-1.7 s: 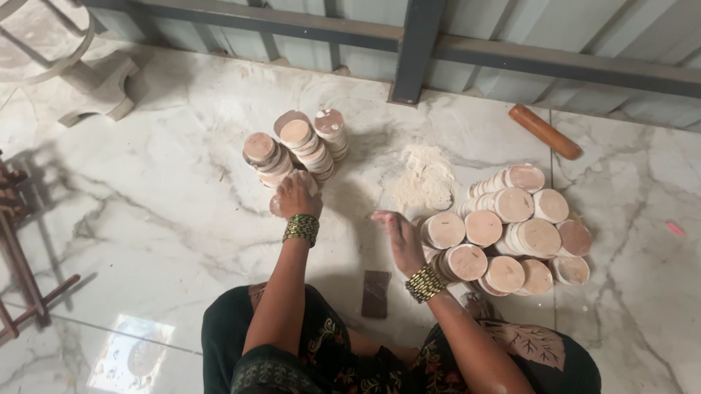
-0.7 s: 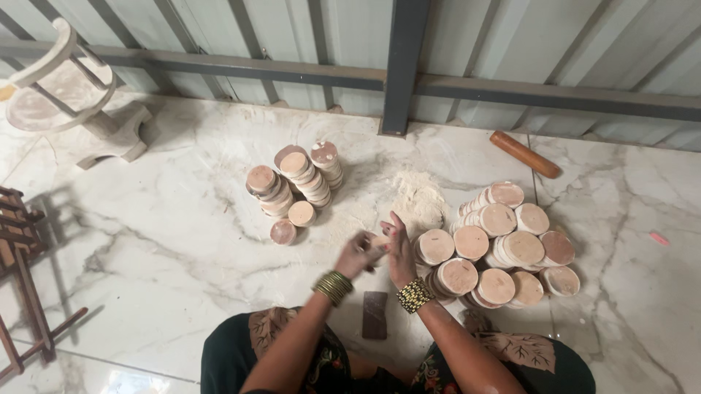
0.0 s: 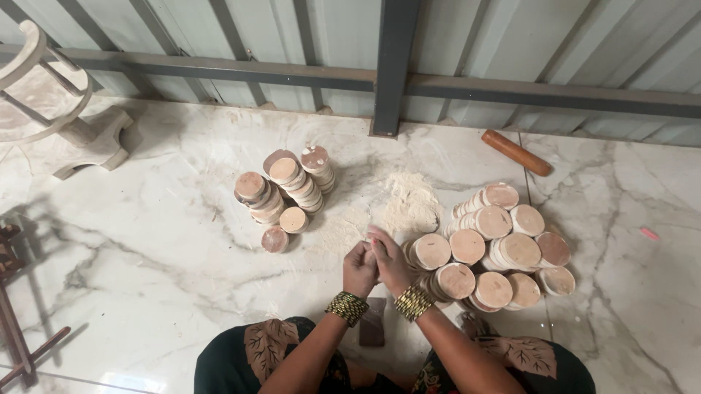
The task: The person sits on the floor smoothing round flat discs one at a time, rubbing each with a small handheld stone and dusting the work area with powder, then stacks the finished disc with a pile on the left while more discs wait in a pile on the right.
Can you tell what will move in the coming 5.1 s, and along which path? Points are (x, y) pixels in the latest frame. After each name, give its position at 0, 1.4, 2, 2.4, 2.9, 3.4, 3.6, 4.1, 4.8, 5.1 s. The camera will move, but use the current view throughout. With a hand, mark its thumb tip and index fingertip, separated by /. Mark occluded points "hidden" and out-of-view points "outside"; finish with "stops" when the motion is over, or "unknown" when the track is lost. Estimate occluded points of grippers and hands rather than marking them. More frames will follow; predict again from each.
peach round disc: hidden hidden hidden hidden hidden hidden hidden (378, 259) (468, 236) (471, 247)
left hand: (377, 251)/(379, 254) (354, 250)/(358, 247) (363, 252)/(366, 247) (349, 238)/(352, 245) (345, 238)/(348, 245) (354, 240)/(356, 240) (371, 249)/(376, 253) (360, 231)/(361, 240) (449, 221)/(454, 214) (449, 226)/(451, 216)
right hand: (371, 240)/(368, 229) (353, 259)/(344, 253) (363, 249)/(354, 243) (353, 259)/(350, 239) (354, 257)/(352, 241) (358, 252)/(359, 236) (377, 237)/(363, 233) (379, 224)/(360, 218) (372, 227)/(345, 231) (378, 225)/(351, 228)

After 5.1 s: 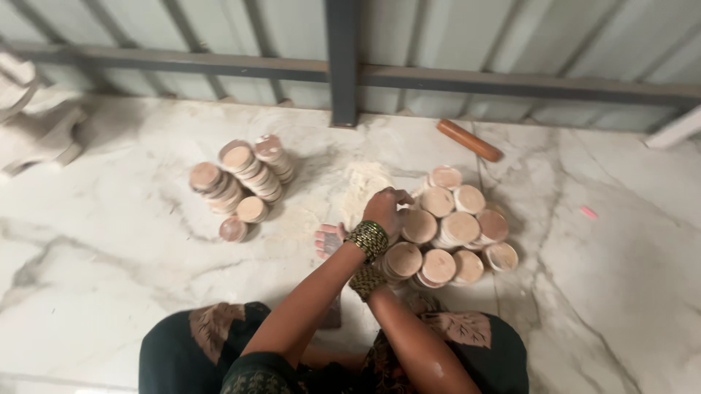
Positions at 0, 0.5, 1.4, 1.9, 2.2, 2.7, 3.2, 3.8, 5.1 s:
small grey sanding piece: (331, 242) (347, 243) (349, 250) hidden hidden hidden hidden hidden hidden
pale tan round disc: (251, 209) (255, 209) (261, 208) (319, 212) (321, 214) (324, 217) (326, 220) (308, 231) (383, 228)
left hand: (406, 212)/(408, 202) (264, 196)/(263, 191) (274, 219)/(268, 203) (327, 208)/(326, 206) (324, 212)/(330, 213) (310, 204)/(315, 203) (319, 206)/(315, 210) (299, 210)/(304, 220) (369, 265)/(330, 221)
right hand: (338, 213)/(314, 218) (356, 217)/(335, 221) (356, 227)/(338, 232) (324, 217)/(329, 196) (324, 196)/(319, 190) (314, 207)/(314, 190) (326, 216)/(326, 202) (309, 246)/(311, 224) (542, 205)/(539, 188)

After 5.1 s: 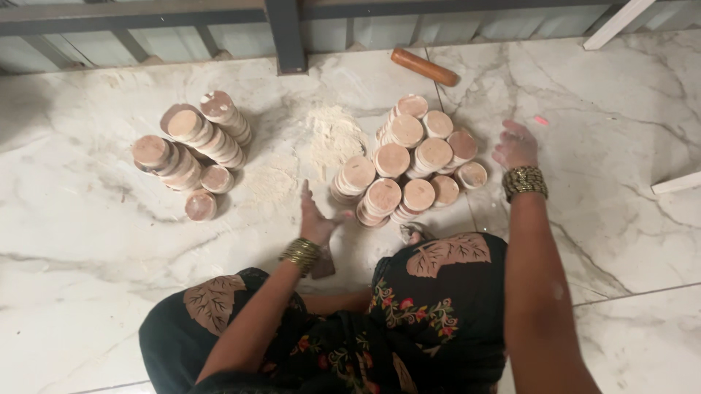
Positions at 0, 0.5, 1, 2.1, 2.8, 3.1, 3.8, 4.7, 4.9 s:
peach round disc: (392, 160) (392, 160) (392, 156) (380, 128) stops
pale tan round disc: (358, 172) (358, 172) (355, 166) (346, 142) (350, 138) stops
reddish brown round disc: (200, 205) (200, 205) (200, 205) (200, 205) (200, 205) (200, 205) (205, 199) (334, 153) (348, 157)
large cluster of disc stacks: (407, 161) (407, 160) (406, 155) (396, 133) (396, 136) (405, 134) stops
short stack of pale discs: (471, 175) (471, 175) (471, 175) (471, 175) (459, 174) (454, 165) hidden (456, 162) (456, 162)
left hand: (351, 213)/(302, 178) (389, 225)/(340, 187) (386, 211)/(333, 180) (379, 198)/(322, 162) (375, 200)/(320, 162) (361, 198)/(303, 154) (229, 190)/(201, 195) (323, 141)/(321, 139) (346, 149)/(347, 147)
right hand: (503, 122)/(498, 106) (426, 222)/(456, 171) (422, 212)/(451, 163) (410, 195)/(439, 141) (447, 189)/(454, 168) (446, 181)/(447, 152) (392, 114)/(382, 119) (348, 139)/(334, 124) (348, 129)/(333, 125)

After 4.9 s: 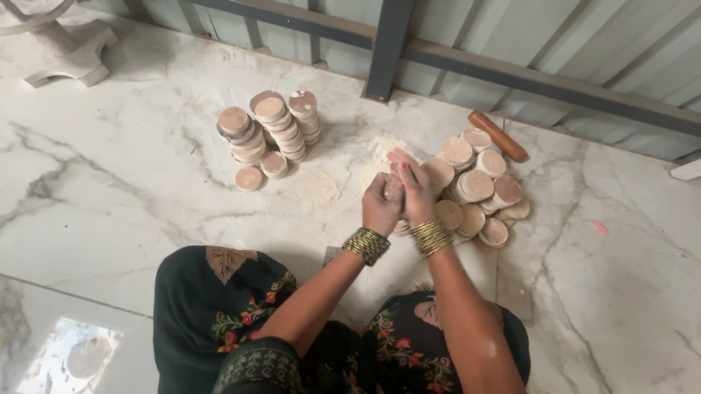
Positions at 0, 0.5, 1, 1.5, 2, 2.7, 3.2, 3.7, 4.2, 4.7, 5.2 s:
small grey sanding piece: hidden hidden hidden (459, 170) (455, 174) (425, 181) (417, 181) (392, 184) hidden hidden hidden
reddish brown round disc: (393, 187) (394, 182) (394, 180) (407, 206) (423, 199) stops
dusty brown round disc: (273, 163) (273, 163) (273, 163) (273, 163) (273, 163) (276, 161) (273, 163) (272, 163) (373, 207) (362, 199) (380, 198)
left hand: (393, 180)/(395, 179) (390, 170)/(390, 168) (387, 171)/(390, 173) (392, 196)/(397, 192) (414, 206)/(401, 203) (282, 169)/(277, 148) (280, 170)/(282, 155) (282, 170)/(283, 155) (377, 194)/(377, 195) (366, 194)/(365, 193) (374, 188)/(378, 191)
right hand: (402, 162)/(390, 155) (406, 163)/(390, 156) (407, 171)/(398, 158) (482, 162)/(463, 148) (482, 163)/(461, 151) (441, 167)/(426, 160) (429, 168)/(413, 162) (402, 171)/(388, 168) (388, 182)/(378, 172) (375, 184)/(368, 170) (391, 180)/(376, 167)

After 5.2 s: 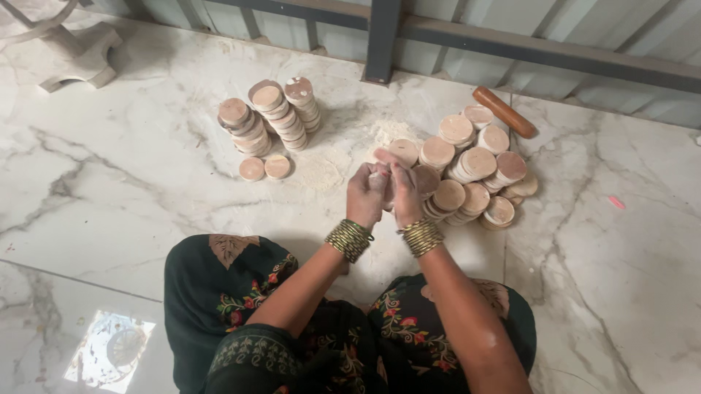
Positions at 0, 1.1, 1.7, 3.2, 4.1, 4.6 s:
small grey sanding piece: hidden (421, 163) (456, 156) (399, 171) (375, 181) hidden
dusty brown round disc: (379, 181) (382, 170) (397, 151) (407, 150) stops
cream round disc: (277, 166) (277, 166) (277, 166) (278, 167) (287, 175) (360, 187)
left hand: (377, 172)/(381, 175) (371, 162)/(374, 159) (387, 151)/(383, 144) (293, 179)/(281, 154) (291, 174)/(285, 160) (370, 178)/(373, 181)
right hand: (392, 163)/(377, 151) (442, 141)/(416, 136) (481, 135)/(451, 125) (413, 153)/(390, 149) (382, 169)/(365, 171) (367, 173)/(361, 162)

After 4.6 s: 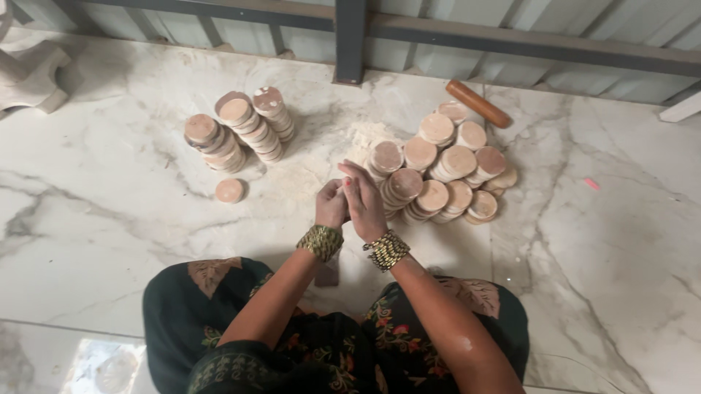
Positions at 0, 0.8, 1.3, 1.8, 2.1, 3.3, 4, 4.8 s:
small grey sanding piece: hidden hidden hidden (449, 148) (476, 148) (449, 153) hidden hidden
cream round disc: (344, 197) (352, 191) (350, 193) (406, 217) (426, 197) hidden (442, 195) (442, 195)
light beige round disc: (234, 111) (234, 111) (234, 111) (234, 111) (234, 111) (240, 111) (267, 142) (307, 179)
left hand: (353, 183)/(356, 186) (343, 172)/(347, 173) (345, 180)/(351, 183) (393, 214)/(394, 209) (428, 205)/(424, 200) (266, 117)/(237, 103) (289, 155)/(260, 133) (315, 172)/(320, 171)
right hand: (349, 180)/(342, 168) (362, 172)/(354, 156) (361, 175)/(351, 160) (468, 130)/(450, 122) (504, 130)/(481, 113) (467, 130)/(448, 122) (393, 160)/(387, 147) (313, 144)/(305, 140)

